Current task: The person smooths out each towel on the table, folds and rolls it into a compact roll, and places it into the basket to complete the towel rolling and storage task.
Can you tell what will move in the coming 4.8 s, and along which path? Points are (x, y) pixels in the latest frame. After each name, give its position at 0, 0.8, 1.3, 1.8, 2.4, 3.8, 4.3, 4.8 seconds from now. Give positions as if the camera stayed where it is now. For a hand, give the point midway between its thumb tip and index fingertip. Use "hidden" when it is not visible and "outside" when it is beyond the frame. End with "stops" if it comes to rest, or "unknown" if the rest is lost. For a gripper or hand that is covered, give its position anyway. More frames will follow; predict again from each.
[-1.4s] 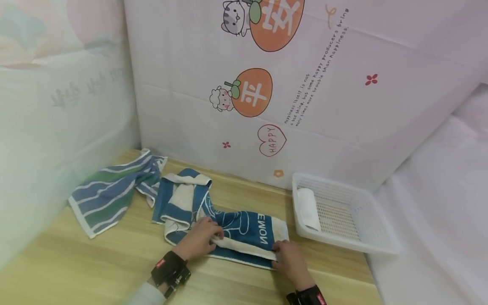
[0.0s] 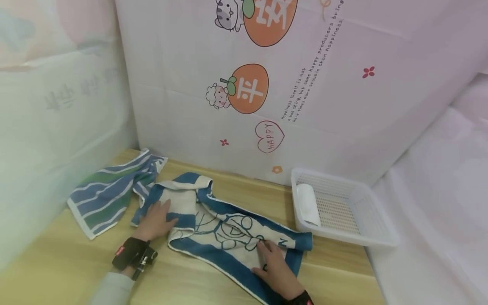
blue and cream Doraemon towel: (223, 232) (196, 233) (193, 246) (194, 244) (189, 239) (191, 232) stops
left hand: (177, 210) (127, 223) (160, 209) (167, 197) (166, 186) (122, 201) (91, 234) unknown
right hand: (258, 256) (264, 253) (283, 249) (264, 232) (268, 213) (270, 212) (268, 242) (276, 263)

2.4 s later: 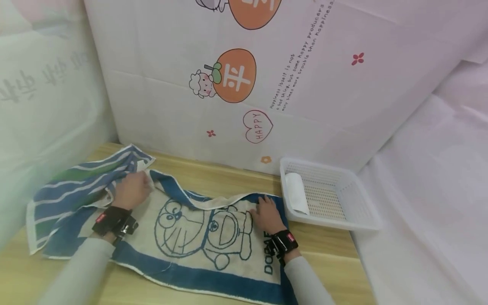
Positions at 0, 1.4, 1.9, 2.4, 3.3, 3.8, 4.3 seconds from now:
blue and cream Doraemon towel: (177, 236) (180, 230) (179, 228) (180, 228) (183, 228) (183, 229) (186, 226)
left hand: (150, 183) (101, 201) (68, 238) unknown
right hand: (258, 205) (260, 204) (259, 234) (267, 254) (265, 195) (261, 198) (266, 194)

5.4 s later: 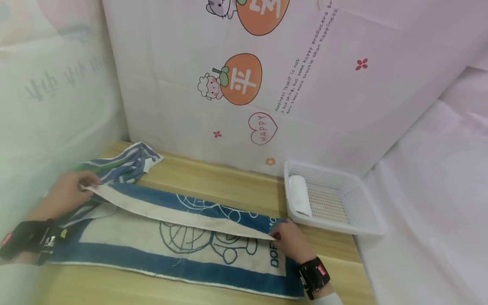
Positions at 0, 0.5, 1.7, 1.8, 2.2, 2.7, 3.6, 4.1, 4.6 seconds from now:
blue and cream Doraemon towel: (181, 237) (177, 242) (174, 243) (173, 244) (178, 245) (188, 231) (187, 226) stops
left hand: (101, 189) (76, 215) (55, 239) (53, 240) (85, 228) (113, 215) (151, 210) (150, 212) (146, 212)
right hand: (277, 240) (289, 262) (291, 264) (289, 269) (276, 272) (278, 247) (294, 266) (278, 263) (259, 266)

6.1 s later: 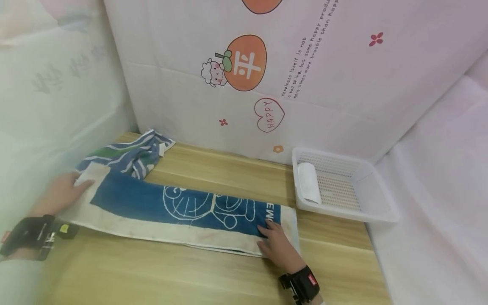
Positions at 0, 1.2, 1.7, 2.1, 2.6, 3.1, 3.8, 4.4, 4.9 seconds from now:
blue and cream Doraemon towel: (180, 213) (224, 212) (223, 211) (222, 210) (228, 210) (229, 212) (234, 207) (237, 210) (241, 205)
left hand: (93, 181) (241, 198) (187, 212) (182, 220) (180, 215) (188, 218) (206, 201) (214, 231) (229, 240)
right hand: (262, 234) (260, 216) (264, 207) (261, 204) (282, 201) (283, 209) (261, 221) (251, 211) (254, 213)

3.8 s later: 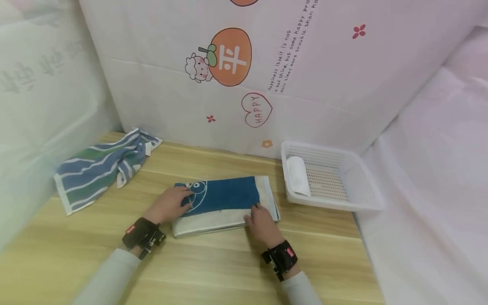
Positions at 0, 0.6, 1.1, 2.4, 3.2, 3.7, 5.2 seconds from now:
left hand: (196, 200) (205, 229) (220, 237) unknown
right hand: (252, 217) (242, 207) (245, 209) (240, 233) (237, 228) (241, 220) (240, 221)

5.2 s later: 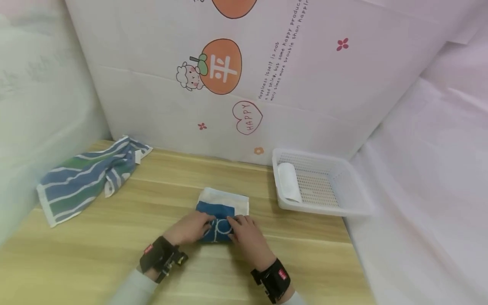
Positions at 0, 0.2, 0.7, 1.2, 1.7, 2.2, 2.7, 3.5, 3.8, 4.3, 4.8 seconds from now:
blue and cream Doraemon towel: (222, 218) (224, 217) (215, 225) (212, 216) (206, 231) (209, 220) (207, 219) (272, 194) (325, 174) (317, 171) (305, 177)
left hand: (218, 224) (223, 219) (215, 227) (213, 214) (210, 223) (212, 216) (208, 222) (272, 192) (293, 191) (294, 203) (294, 202)
right hand: (232, 228) (238, 227) (227, 225) (225, 218) (220, 219) (216, 220) (216, 221) (282, 206) (332, 189) (324, 177) (309, 186)

